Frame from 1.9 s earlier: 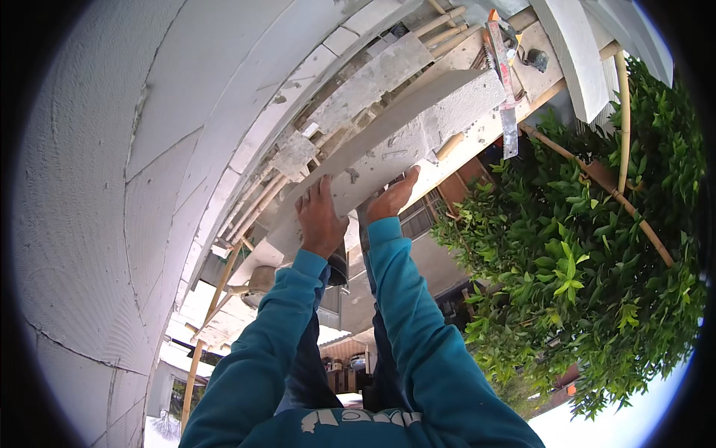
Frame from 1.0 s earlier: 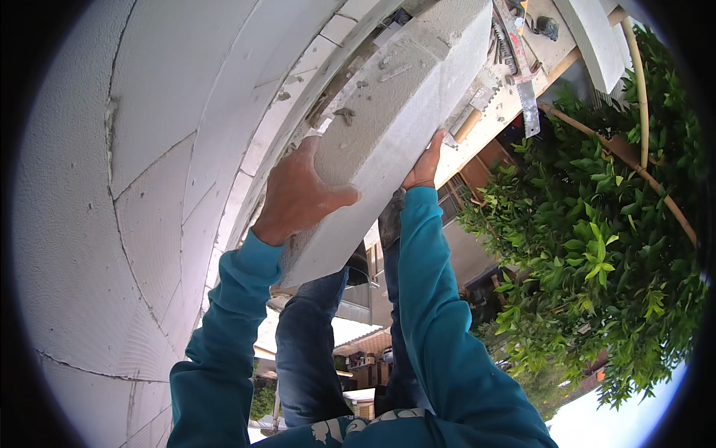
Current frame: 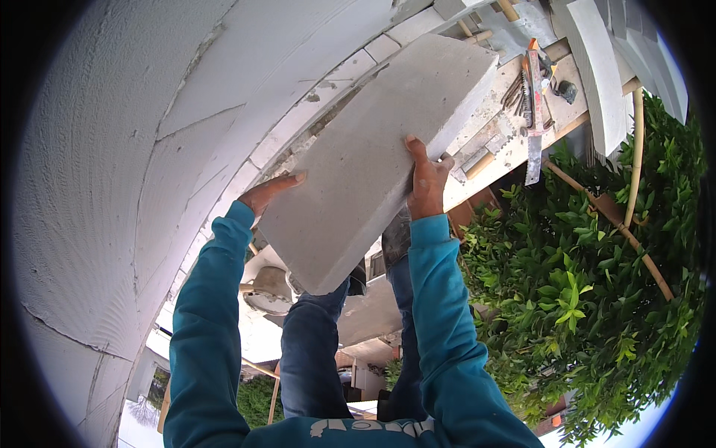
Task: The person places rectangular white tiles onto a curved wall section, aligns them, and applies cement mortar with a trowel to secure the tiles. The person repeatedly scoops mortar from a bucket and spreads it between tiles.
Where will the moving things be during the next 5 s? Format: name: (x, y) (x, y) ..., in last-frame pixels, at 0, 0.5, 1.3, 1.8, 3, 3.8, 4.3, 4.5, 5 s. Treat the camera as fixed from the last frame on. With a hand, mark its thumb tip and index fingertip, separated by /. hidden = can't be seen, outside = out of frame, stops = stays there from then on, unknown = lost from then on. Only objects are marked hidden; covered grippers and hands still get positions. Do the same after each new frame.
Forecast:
large white rectangular block: (375, 162) (367, 96) (365, 77) (357, 63) (351, 58) (353, 61) (364, 73) stops
left hand: (297, 176)/(303, 184) (287, 154)/(299, 152) (287, 127)/(298, 123) (278, 120)/(290, 115) (257, 129)/(272, 117) (268, 117)/(271, 114) (288, 135)/(281, 126) (296, 142)/(285, 131) (297, 140)/(287, 129)
right hand: (409, 142)/(434, 149) (374, 90)/(413, 104) (356, 67)/(399, 81) (340, 57)/(384, 67) (333, 62)/(375, 58) (344, 51)/(389, 54) (361, 54)/(410, 72) (374, 63)/(414, 78) (377, 66)/(414, 76)

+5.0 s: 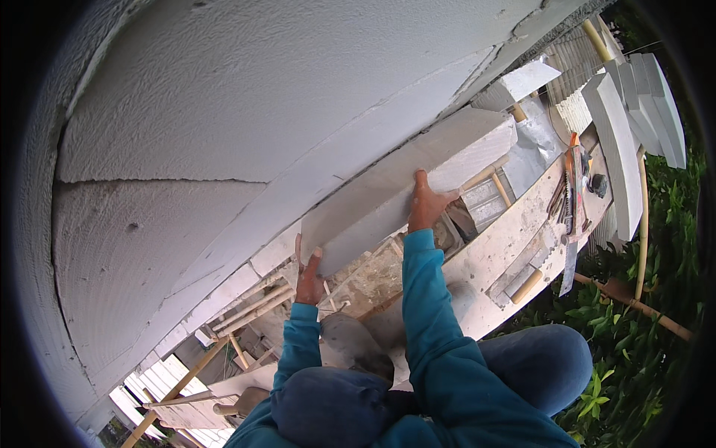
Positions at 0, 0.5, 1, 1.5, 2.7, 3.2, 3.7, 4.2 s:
large white rectangular block: (405, 181) (405, 166) (404, 151) (406, 150) (404, 148) (394, 154) stops
left hand: (316, 252)/(302, 235) (300, 225)/(306, 220) (297, 213)/(300, 210) (306, 207)/(307, 202) (325, 222)/(314, 211) (322, 223)/(315, 214) (310, 219)/(311, 215) (312, 210)/(312, 206)
right hand: (422, 169)/(456, 185) (402, 144)/(448, 167) (396, 136)/(444, 155) (400, 143)/(442, 147) (415, 162)/(419, 168) (420, 169)/(418, 168) (464, 140)/(467, 145) (431, 132)/(463, 131)

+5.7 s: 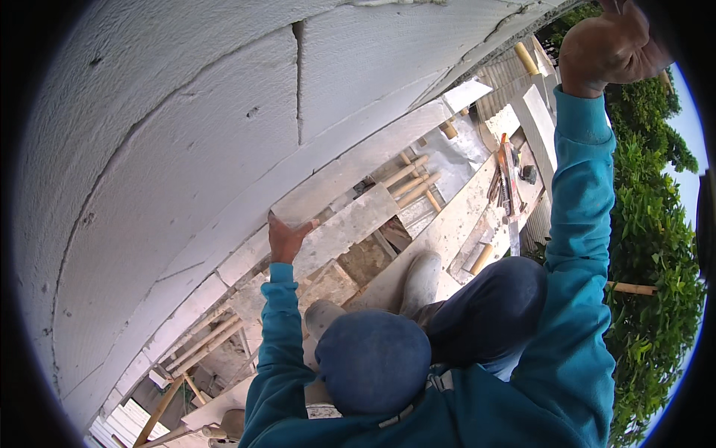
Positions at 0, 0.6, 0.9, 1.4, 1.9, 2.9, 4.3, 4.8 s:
large white rectangular block: (356, 159) (356, 156) (357, 160) (360, 161) (362, 164) (359, 164) (353, 169) (304, 215)
left hand: (312, 220)/(279, 210) (284, 206)/(273, 213) (282, 208)/(274, 210) (292, 212)/(279, 210) (307, 232)/(277, 212) (299, 209)/(271, 217) (311, 221)/(283, 199) (268, 281)/(240, 264)

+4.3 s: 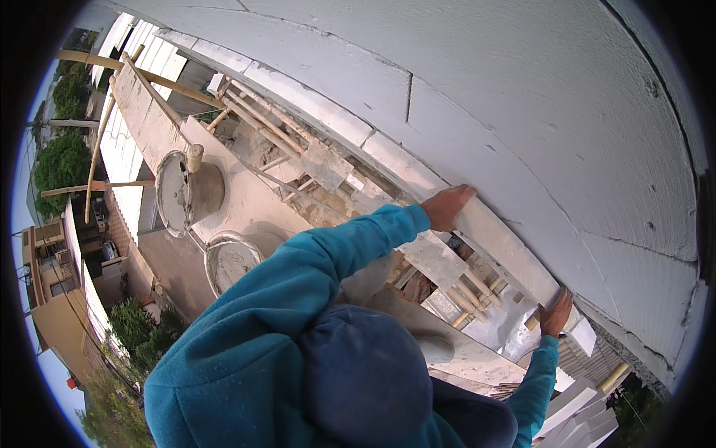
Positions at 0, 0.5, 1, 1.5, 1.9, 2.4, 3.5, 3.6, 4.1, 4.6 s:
large white rectangular block: (509, 252) (466, 220) (380, 144) (370, 130) (370, 133) (373, 142) (362, 123) (366, 124) (364, 116) (358, 120)
left hand: (456, 224)/(473, 191) (391, 193)/(405, 160) (278, 103)/(296, 77) (268, 81)/(281, 60) (304, 82)/(305, 92) (313, 89)/(325, 97) (305, 78)/(314, 88) (309, 79)/(314, 89) (325, 94)/(326, 107) (318, 97)/(318, 105)
right hand: (541, 307)/(565, 286) (521, 297)/(544, 264) (430, 206)/(448, 165) (393, 169)/(410, 135) (393, 172)/(411, 141) (482, 222)/(471, 214) (460, 187)/(450, 185) (466, 187)/(456, 188) (472, 189)/(466, 194) (475, 196)/(474, 190)

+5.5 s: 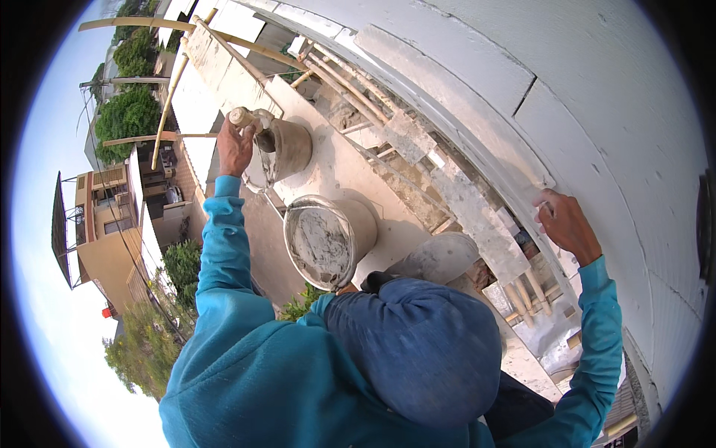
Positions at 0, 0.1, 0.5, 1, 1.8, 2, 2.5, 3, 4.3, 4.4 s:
large white rectangular block: (459, 101) (459, 101) (459, 101) (459, 101) (459, 101) (459, 101) (461, 109) (461, 108) (455, 123) (455, 124)
small mortar trowel with round wooden handle: (248, 122) (232, 133) (227, 141) (207, 148) (271, 126) (276, 122) (276, 122) (276, 122) hidden hidden
left hand: (253, 125)/(244, 115) (230, 130)/(219, 123) (222, 142)/(210, 132) (196, 134)/(187, 144) (295, 131)/(265, 107) (304, 117)/(269, 92) (414, 67)/(405, 72) (420, 51)/(408, 52) (380, 37)/(382, 37) (378, 42)/(379, 43)
right hand: (545, 210)/(540, 204) (548, 211)/(544, 203) (536, 208)/(531, 201) (522, 209)/(519, 204) (508, 176)/(527, 151) (518, 180)/(532, 156) (514, 174)/(528, 150) (512, 166)/(523, 153) (501, 165)/(510, 158) (507, 181)/(516, 175)

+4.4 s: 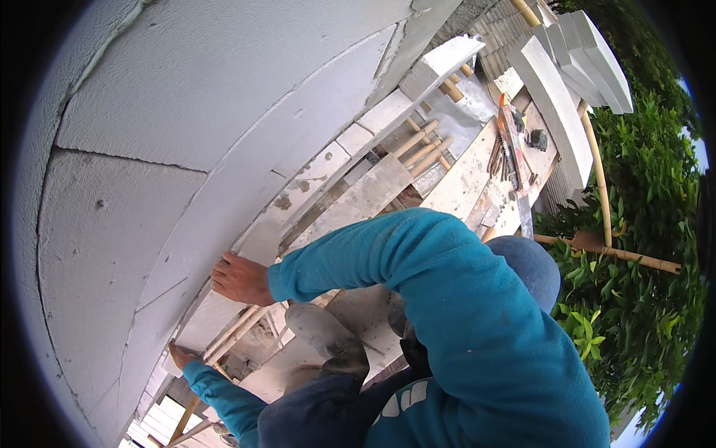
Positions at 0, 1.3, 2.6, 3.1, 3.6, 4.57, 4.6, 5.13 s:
large white rectangular block: (218, 300) (509, 213) (496, 198) (478, 211) stops
notched trowel with wooden handle: (483, 224) hidden (477, 250) (487, 312) (535, 251) (518, 225) (521, 226) (553, 263)
pale bucket of mortar: (302, 379) hidden hidden hidden hidden (306, 400) (304, 402) (277, 412)
left hand: (170, 342)/(172, 338) (469, 189)/(432, 193) (482, 198)/(459, 201) (462, 208)/(442, 229) (428, 265)/(410, 267) (298, 437)/(289, 431) (301, 443)/(295, 440) outside
right hand: (234, 286)/(226, 279) (584, 266)/(590, 234) (449, 265)/(460, 260) (459, 341)/(465, 339) (507, 286)/(510, 285) (505, 264)/(508, 263) (506, 266)/(508, 265) (526, 291)/(531, 286)

